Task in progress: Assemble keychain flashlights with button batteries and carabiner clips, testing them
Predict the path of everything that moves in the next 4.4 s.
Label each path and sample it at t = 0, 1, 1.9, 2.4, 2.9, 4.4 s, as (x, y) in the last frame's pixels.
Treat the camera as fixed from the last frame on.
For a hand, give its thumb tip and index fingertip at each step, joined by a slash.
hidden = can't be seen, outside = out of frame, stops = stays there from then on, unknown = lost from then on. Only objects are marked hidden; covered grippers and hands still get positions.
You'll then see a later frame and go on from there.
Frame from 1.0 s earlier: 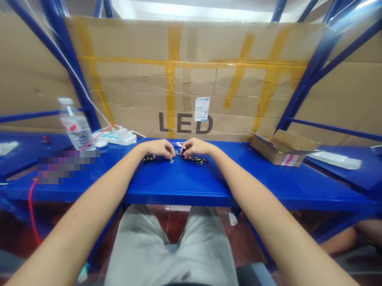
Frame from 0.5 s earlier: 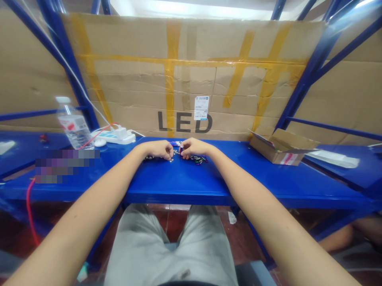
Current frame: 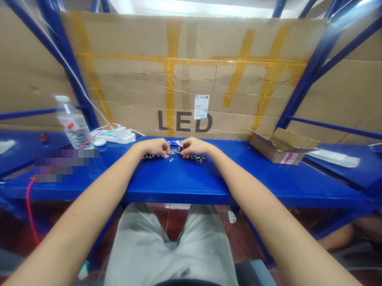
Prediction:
left hand: (167, 158)/(168, 156) (180, 145)/(181, 145) (179, 150)/(180, 147) (178, 152)/(179, 147) (179, 144)/(178, 143) (183, 143)/(187, 145)
right hand: (181, 155)/(180, 153) (184, 148)/(181, 148) (187, 148)/(181, 148) (186, 147)/(180, 146) (184, 145)/(182, 143) (186, 146)/(185, 141)

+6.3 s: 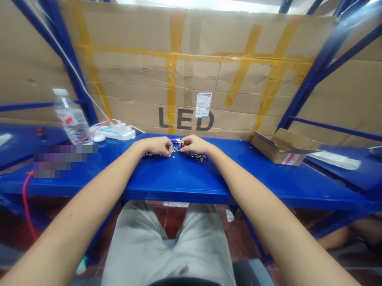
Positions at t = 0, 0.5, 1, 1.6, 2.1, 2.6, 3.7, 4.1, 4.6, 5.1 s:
purple keychain flashlight: (181, 146) (181, 146) (181, 147) (183, 146) (183, 146) (182, 146) (183, 145) (183, 144) (178, 135) (175, 131)
button battery: (171, 152) (171, 151) (174, 148) (182, 143) hidden hidden hidden hidden hidden hidden
button battery: (174, 156) (174, 156) (174, 156) (174, 156) (174, 156) (174, 157) (181, 142) hidden hidden hidden
left hand: (168, 156)/(169, 155) (167, 153)/(169, 154) (171, 150)/(174, 150) (182, 145)/(184, 145) (175, 153)/(176, 152) (170, 158)/(174, 157) (182, 145)/(182, 145) (182, 148)/(184, 145) (180, 135)/(181, 132) (176, 128)/(176, 123)
right hand: (181, 152)/(181, 150) (181, 152)/(181, 150) (181, 154)/(179, 151) (182, 152)/(182, 150) (183, 152)/(183, 149) (183, 152)/(184, 150) (182, 152)/(181, 149) (182, 152)/(181, 150) (200, 141)/(198, 140) (206, 148)/(205, 148)

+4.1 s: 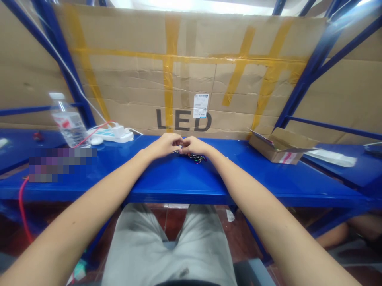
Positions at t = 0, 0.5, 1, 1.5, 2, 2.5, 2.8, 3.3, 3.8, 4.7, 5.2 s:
purple keychain flashlight: (181, 145) (176, 137) (172, 132) (177, 136) (178, 137) (179, 139) (180, 140) (182, 141) (182, 141) (183, 142) (178, 141)
small flashlight end cap: hidden hidden (203, 149) (187, 129) (183, 135) (184, 138) (185, 138) (185, 140) (185, 140) (186, 142) hidden
left hand: (181, 149)/(182, 146) (178, 136)/(179, 134) (174, 129)/(173, 124) (181, 138)/(181, 136) (181, 140)/(181, 139) (179, 136)/(177, 144) (180, 140)/(180, 143) (179, 143)/(180, 145) (181, 139)/(182, 144) (182, 143)/(184, 144) (179, 140)/(180, 142)
right hand: (180, 153)/(180, 151) (198, 141)/(196, 141) (204, 149)/(203, 148) (190, 131)/(188, 132) (186, 136)/(183, 137) (186, 137)/(184, 139) (187, 138)/(185, 142) (186, 142)/(188, 145) (186, 142)/(189, 145) (187, 145)/(188, 145) (205, 159)/(210, 157)

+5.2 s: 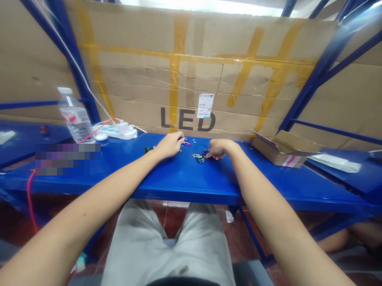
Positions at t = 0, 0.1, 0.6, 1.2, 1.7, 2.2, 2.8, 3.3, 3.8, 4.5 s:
red carabiner clip: (206, 156) (205, 156) (198, 143) (188, 143) (186, 148) (185, 149) (190, 140) (189, 148) (190, 152) (193, 149)
left hand: (183, 139)/(184, 141) (184, 140)/(184, 142) (184, 138)/(187, 138) (184, 142)/(180, 144) (179, 148)/(179, 148) (180, 150)/(182, 152) (185, 141)/(183, 137) (186, 134)/(184, 136) (167, 113)/(187, 125) (169, 114)/(187, 129)
right hand: (208, 158)/(212, 157) (208, 160)/(210, 158) (199, 145)/(197, 143) (187, 144)/(186, 143) (187, 150)/(183, 154) (188, 151)/(183, 152) (185, 142)/(184, 141) (182, 142)/(185, 147) (181, 146)/(186, 146) (183, 146)/(190, 144)

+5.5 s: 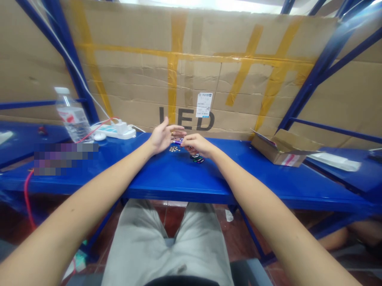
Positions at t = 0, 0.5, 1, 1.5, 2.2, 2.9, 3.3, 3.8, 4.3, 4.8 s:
left hand: (169, 114)/(186, 130) (168, 115)/(186, 129) (167, 114)/(185, 129) (167, 114)/(186, 129) (167, 115)/(186, 128) (184, 140)/(182, 139) (175, 141)/(175, 140) (181, 136)/(180, 136) (177, 141)/(176, 141) (173, 142)/(172, 140)
right hand: (181, 146)/(186, 145) (182, 146)/(188, 145) (182, 145)/(187, 145) (182, 143)/(185, 144) (181, 144)/(186, 147) (187, 143)/(184, 140) (190, 142)/(185, 142) (184, 142)/(185, 138) unknown

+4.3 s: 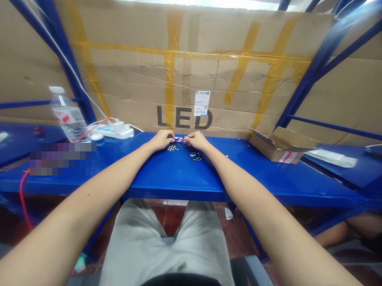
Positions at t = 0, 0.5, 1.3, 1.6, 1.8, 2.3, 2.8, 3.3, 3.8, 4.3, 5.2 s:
silver keychain flashlight: hidden (175, 139) (169, 138) (171, 137) (174, 133) (183, 142) (180, 150) (180, 146) (179, 146) (179, 146) (184, 139)
left hand: (175, 140)/(174, 140) (171, 141)/(170, 140) (168, 139)/(169, 133) (171, 139)/(171, 136) (174, 137)/(174, 135) (170, 146)/(171, 147) (166, 150)/(167, 150) (168, 150)/(168, 148) (166, 152)/(167, 151) (167, 149)/(168, 149) (183, 140)/(186, 140)

